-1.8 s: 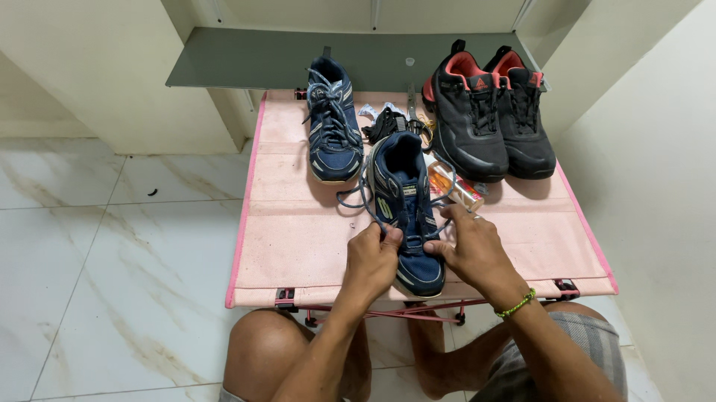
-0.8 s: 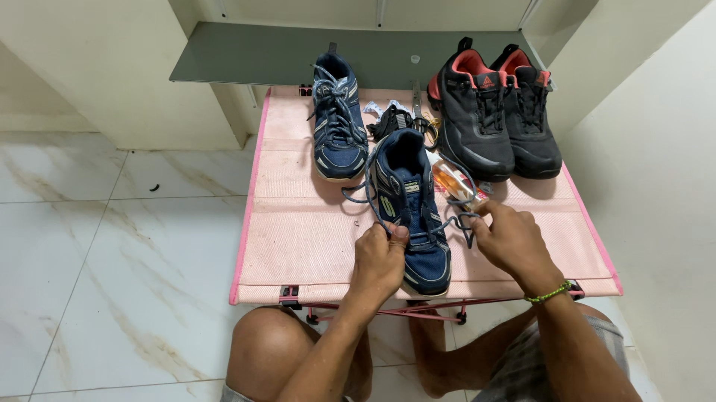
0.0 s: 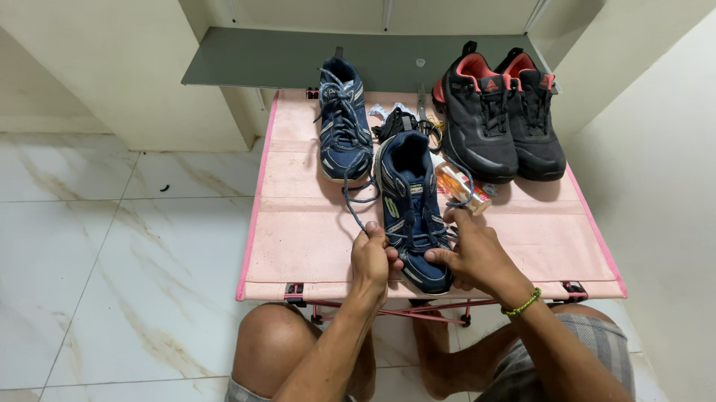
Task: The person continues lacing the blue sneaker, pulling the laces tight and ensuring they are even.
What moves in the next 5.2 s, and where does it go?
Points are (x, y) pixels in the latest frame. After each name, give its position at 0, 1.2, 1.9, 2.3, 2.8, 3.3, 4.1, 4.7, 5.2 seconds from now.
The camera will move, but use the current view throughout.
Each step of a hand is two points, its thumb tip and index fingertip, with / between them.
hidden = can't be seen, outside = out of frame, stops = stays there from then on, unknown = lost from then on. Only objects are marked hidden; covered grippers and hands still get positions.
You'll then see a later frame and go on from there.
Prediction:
blue-gray shoelace: (412, 232) (421, 228) (414, 235) (420, 233) (395, 192) (423, 212) (416, 208) (379, 185) (372, 185)
left hand: (371, 222)/(388, 241) (402, 228)/(398, 235) (380, 221)/(386, 235) (411, 221)/(399, 221) (428, 219)/(410, 249) (361, 189)/(379, 222) (361, 189)/(355, 192) (441, 225)/(435, 189) (433, 222)/(425, 197)
right hand: (424, 254)/(444, 221) (464, 220)/(453, 217) (424, 253)/(448, 226) (417, 252)/(456, 208) (424, 223)/(420, 179) (476, 180)/(474, 188) (469, 190)/(464, 182) (430, 214)/(425, 199) (428, 215)/(427, 205)

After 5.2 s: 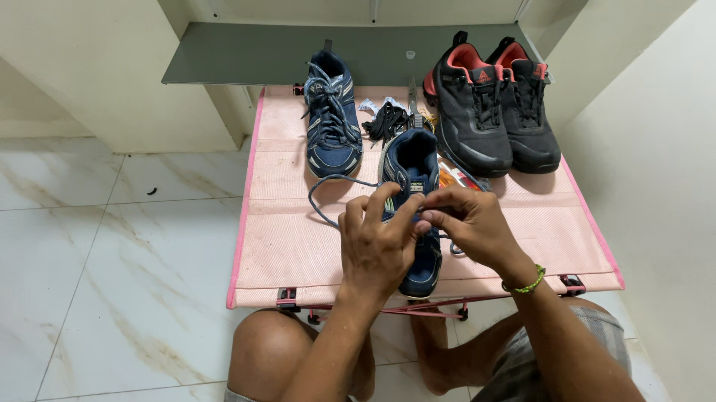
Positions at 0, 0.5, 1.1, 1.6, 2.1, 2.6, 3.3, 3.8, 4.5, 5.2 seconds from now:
blue-gray shoelace: (364, 185) (413, 207) (432, 216) (432, 220) (432, 221) (430, 227) (432, 227) (432, 225) (423, 221) (427, 225)
left hand: (428, 222)/(419, 196) (407, 209)/(407, 204) (418, 220)/(423, 212) (421, 224)/(422, 219) (423, 223)/(422, 221) (422, 224)/(422, 222) (428, 224)/(426, 224) (434, 226)/(424, 224) (424, 224)/(421, 224) (430, 224)/(427, 229)
right hand: (423, 214)/(421, 204) (426, 212)/(440, 202) (439, 216)/(443, 207) (437, 217)/(440, 207) (437, 218)/(439, 207) (432, 232)/(431, 216) (438, 226)/(437, 226) (432, 225)/(437, 230) (426, 212)/(434, 220) (438, 215)/(431, 226)

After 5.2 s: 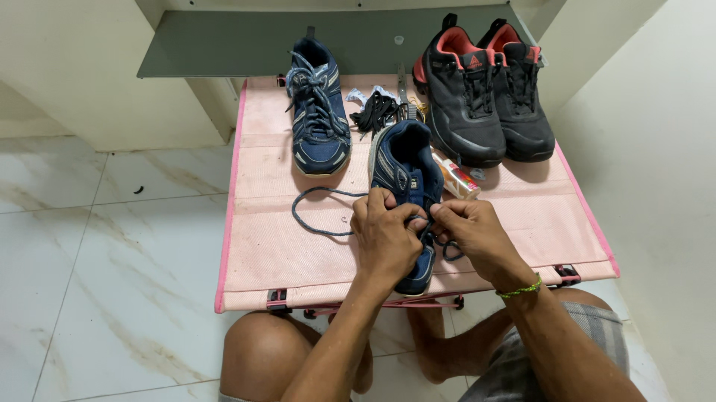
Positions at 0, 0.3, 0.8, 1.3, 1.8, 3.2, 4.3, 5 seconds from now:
left hand: (423, 218)/(421, 223) (421, 218)/(417, 219) (415, 217)/(417, 215) (422, 215)/(417, 216) (423, 214)/(417, 214) (413, 221)/(410, 193) (408, 221)/(394, 204) (413, 223)/(390, 252)
right hand: (431, 208)/(424, 220) (436, 215)/(431, 206) (428, 207)/(429, 206) (425, 207)/(421, 207) (429, 227)/(426, 216) (452, 205)/(450, 204) (482, 190)/(481, 194) (474, 192)/(465, 196)

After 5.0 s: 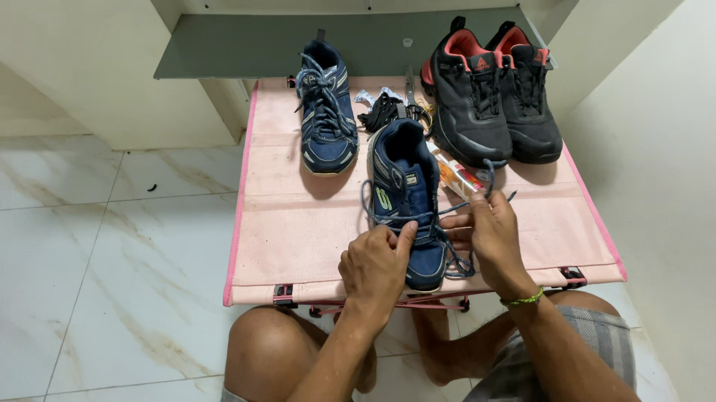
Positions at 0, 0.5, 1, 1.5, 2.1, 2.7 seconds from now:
left hand: (417, 225)/(393, 253) (410, 224)/(398, 235) (412, 225)/(398, 235) (409, 226)/(394, 232) (404, 224)/(393, 220) (403, 227)/(402, 218)
right hand: (477, 194)/(468, 198) (456, 196)/(453, 203) (449, 201)/(442, 206) (469, 197)/(463, 201) (434, 217)/(443, 211) (451, 205)/(445, 213)

